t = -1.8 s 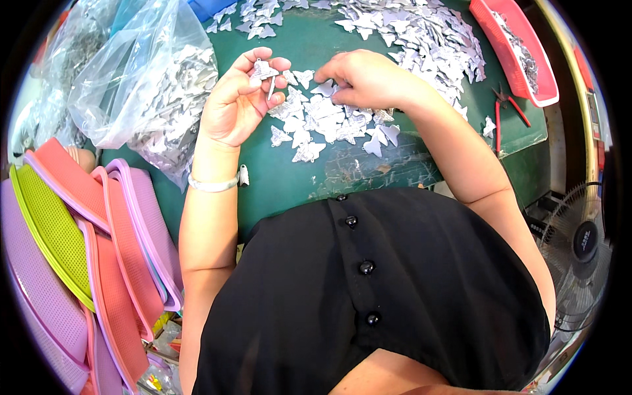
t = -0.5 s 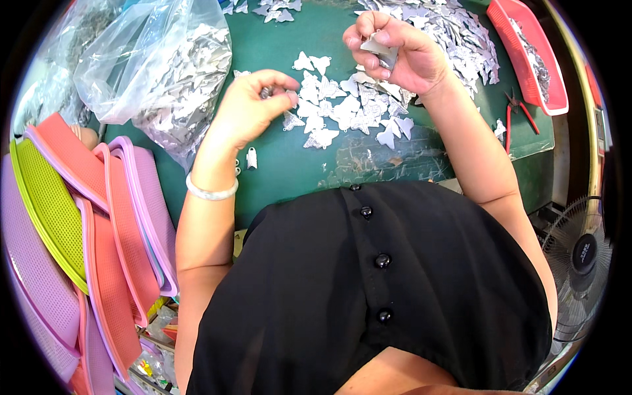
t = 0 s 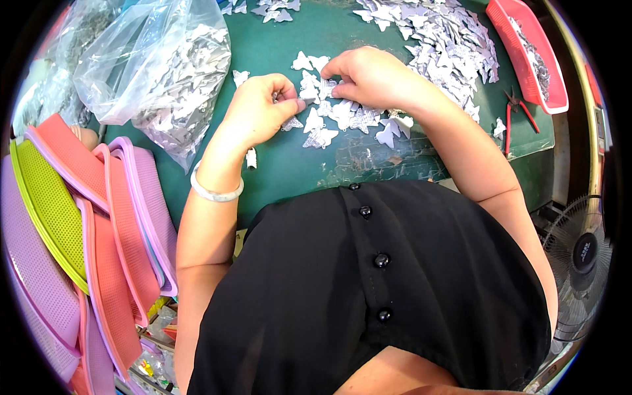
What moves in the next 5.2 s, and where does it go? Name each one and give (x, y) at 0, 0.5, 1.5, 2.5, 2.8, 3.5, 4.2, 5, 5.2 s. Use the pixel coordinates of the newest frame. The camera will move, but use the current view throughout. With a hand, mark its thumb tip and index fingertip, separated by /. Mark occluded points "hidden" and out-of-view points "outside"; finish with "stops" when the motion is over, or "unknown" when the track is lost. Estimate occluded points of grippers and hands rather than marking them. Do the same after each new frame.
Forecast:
bunch of silver butterfly pieces: (278, 96) (279, 103) (303, 113) (303, 111) (303, 110) (274, 103) (268, 106) (261, 109) (260, 108)
left hand: (298, 106)/(292, 102) (283, 77)/(288, 77) (312, 81)/(317, 90) (307, 83)/(326, 91) (309, 80)/(311, 81) (266, 95)/(273, 78) (310, 103)/(294, 88) (261, 94)/(261, 82) (251, 96)/(263, 76)
right hand: (340, 91)/(330, 74) (334, 91)/(327, 78) (328, 70)/(318, 69) (330, 70)/(322, 68) (332, 66)/(319, 64) (339, 88)/(330, 74) (343, 94)/(335, 79) (345, 45)/(337, 51) (364, 22)/(346, 35)

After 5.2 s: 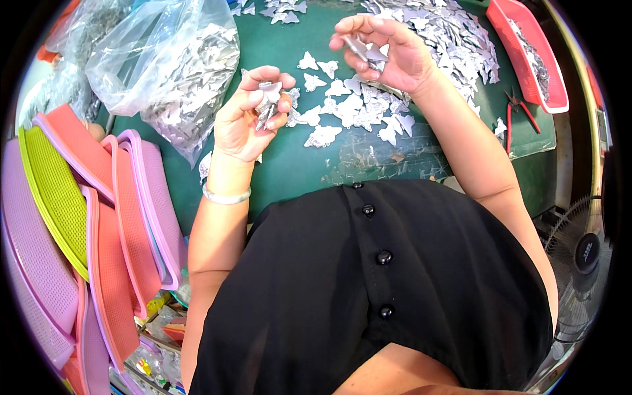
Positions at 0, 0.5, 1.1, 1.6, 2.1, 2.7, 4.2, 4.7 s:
bunch of silver butterfly pieces: (267, 104) (295, 117) hidden hidden hidden hidden hidden (315, 116)
left hand: (258, 92)/(270, 73) (311, 126)/(299, 113) (321, 107)/(312, 93) (324, 92)/(319, 79) (328, 83)/(325, 84) (325, 79)/(327, 79) (319, 90)/(318, 85) (297, 72)/(327, 86)
right hand: (366, 23)/(350, 35) (344, 87)/(343, 71) (346, 93)/(347, 86) (345, 86)/(344, 75) (343, 83)/(342, 79) (344, 88)/(347, 90) (340, 85)/(332, 79) (344, 91)/(337, 86)

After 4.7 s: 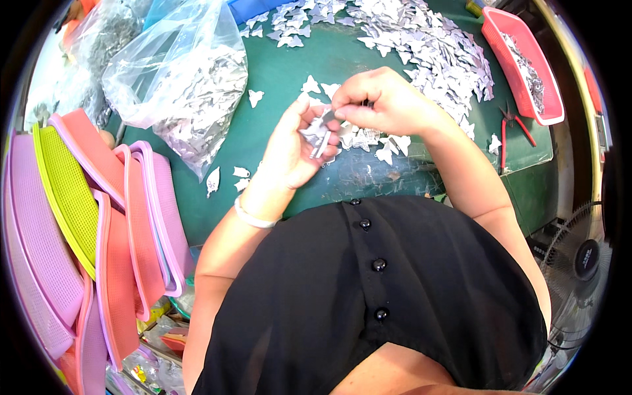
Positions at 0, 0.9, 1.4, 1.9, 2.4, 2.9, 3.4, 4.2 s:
bunch of silver butterfly pieces: (317, 136) (208, 108) hidden hidden hidden hidden hidden hidden
left hand: (301, 95)/(329, 109) (182, 75)/(203, 69) (161, 48)/(156, 46) (345, 141)/(336, 123) (322, 107)/(318, 102) (346, 115)/(337, 104) (317, 99)/(323, 91) (357, 148)/(347, 139)
right hand: (344, 113)/(337, 109) (355, 100)/(353, 82) (391, 98)/(385, 91) (377, 103)/(369, 91) (367, 93)/(368, 90) (376, 101)/(366, 91) (377, 106)/(373, 98) (378, 131)/(381, 119)

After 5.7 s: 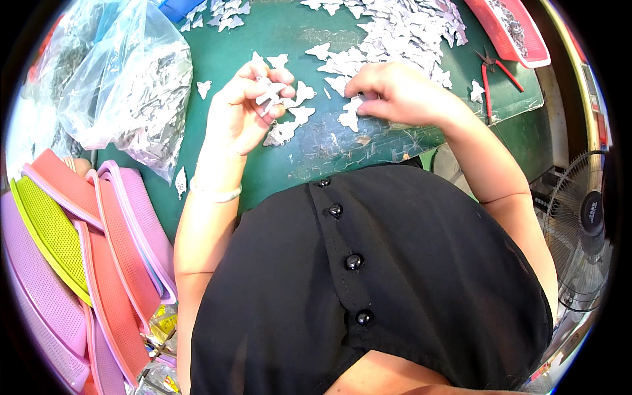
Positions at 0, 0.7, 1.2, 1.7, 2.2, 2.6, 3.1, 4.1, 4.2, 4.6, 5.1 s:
bunch of silver butterfly pieces: (270, 96) (253, 107) (242, 114) (251, 127) (259, 140) (235, 140) (231, 147) (225, 161) (221, 156) (234, 137) (254, 145)
small stack of silver butterfly pieces: hidden (406, 82) (384, 86) (364, 90) (347, 95) (351, 63) hidden hidden hidden hidden (298, 94)
left hand: (265, 80)/(271, 74) (303, 98)/(289, 88) (250, 94)/(256, 81) (290, 130)/(281, 118) (263, 107)/(269, 114) (217, 113)/(234, 124) (289, 139)/(274, 128) (228, 143)/(228, 138) (221, 138)/(225, 127) (256, 130)/(255, 121) (259, 118)/(262, 111)
right hand: (364, 106)/(353, 94) (408, 84)/(394, 73) (323, 106)/(321, 97) (312, 111)/(307, 104) (313, 78)/(314, 85) (347, 33)/(324, 41) (295, 96)/(289, 80) (274, 100)/(275, 96) (277, 107)/(277, 101) (282, 112)/(272, 101) (268, 103)/(277, 98)

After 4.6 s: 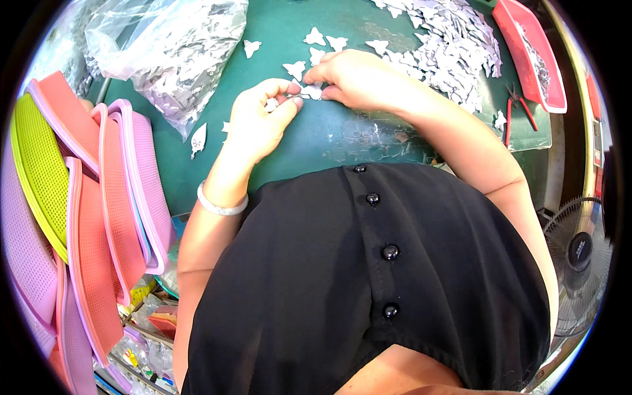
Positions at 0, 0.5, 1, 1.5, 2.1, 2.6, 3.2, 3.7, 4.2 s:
bunch of silver butterfly pieces: (272, 104) (295, 115) (302, 104) (307, 101) (309, 100) hidden hidden hidden (294, 94)
small stack of silver butterfly pieces: hidden (356, 77) (362, 66) (369, 84) (368, 75) (369, 79) (379, 72) (387, 66) (401, 82)
silver butterfly piece: (312, 93) (322, 79) (330, 76) (334, 73) (335, 70) (337, 70) (343, 64) (344, 57) (377, 47)
left hand: (298, 102)/(297, 93) (309, 89)/(311, 84) (314, 73)/(318, 76) (318, 71)/(321, 74) (326, 71)/(324, 66) (328, 71)/(325, 65) (332, 76)/(333, 58) (331, 75)/(330, 57) (310, 80)/(309, 65)
right hand: (326, 92)/(317, 80) (325, 77)/(333, 75) (331, 73)/(341, 77) (340, 71)/(343, 73) (340, 80)/(343, 79) (342, 81)/(345, 77) (362, 75)/(360, 65) (358, 68)/(359, 65) (382, 57)/(382, 59)

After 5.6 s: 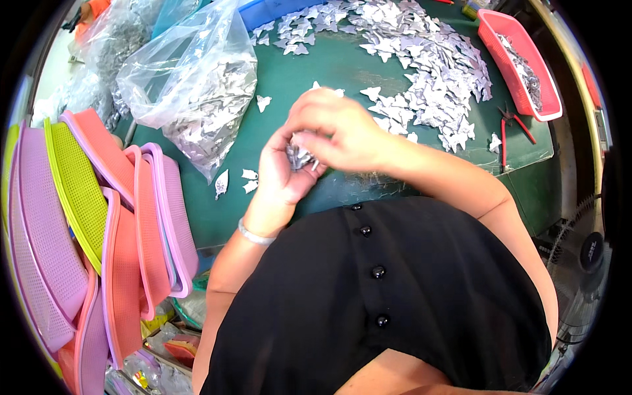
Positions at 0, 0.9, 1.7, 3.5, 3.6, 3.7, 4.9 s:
silver butterfly piece: (263, 103) (263, 103) hidden (279, 128) (280, 126) (292, 121) hidden
silver butterfly piece: (329, 103) (329, 103) (317, 113) (325, 113) stops
silver butterfly piece: (371, 93) hidden hidden (342, 96) (342, 95) (340, 92) hidden
left hand: (283, 120)/(301, 118) (214, 69)/(210, 57) (273, 113)/(273, 107) (284, 137)/(280, 122) (286, 136)/(282, 122) (287, 120)/(288, 118) (291, 124)/(281, 114)
right hand: (305, 134)/(298, 126) (325, 91)/(315, 80) (331, 101)/(325, 95) (344, 98)/(353, 85) (344, 98)/(353, 86) (349, 90)/(351, 85) (329, 120)/(327, 101)

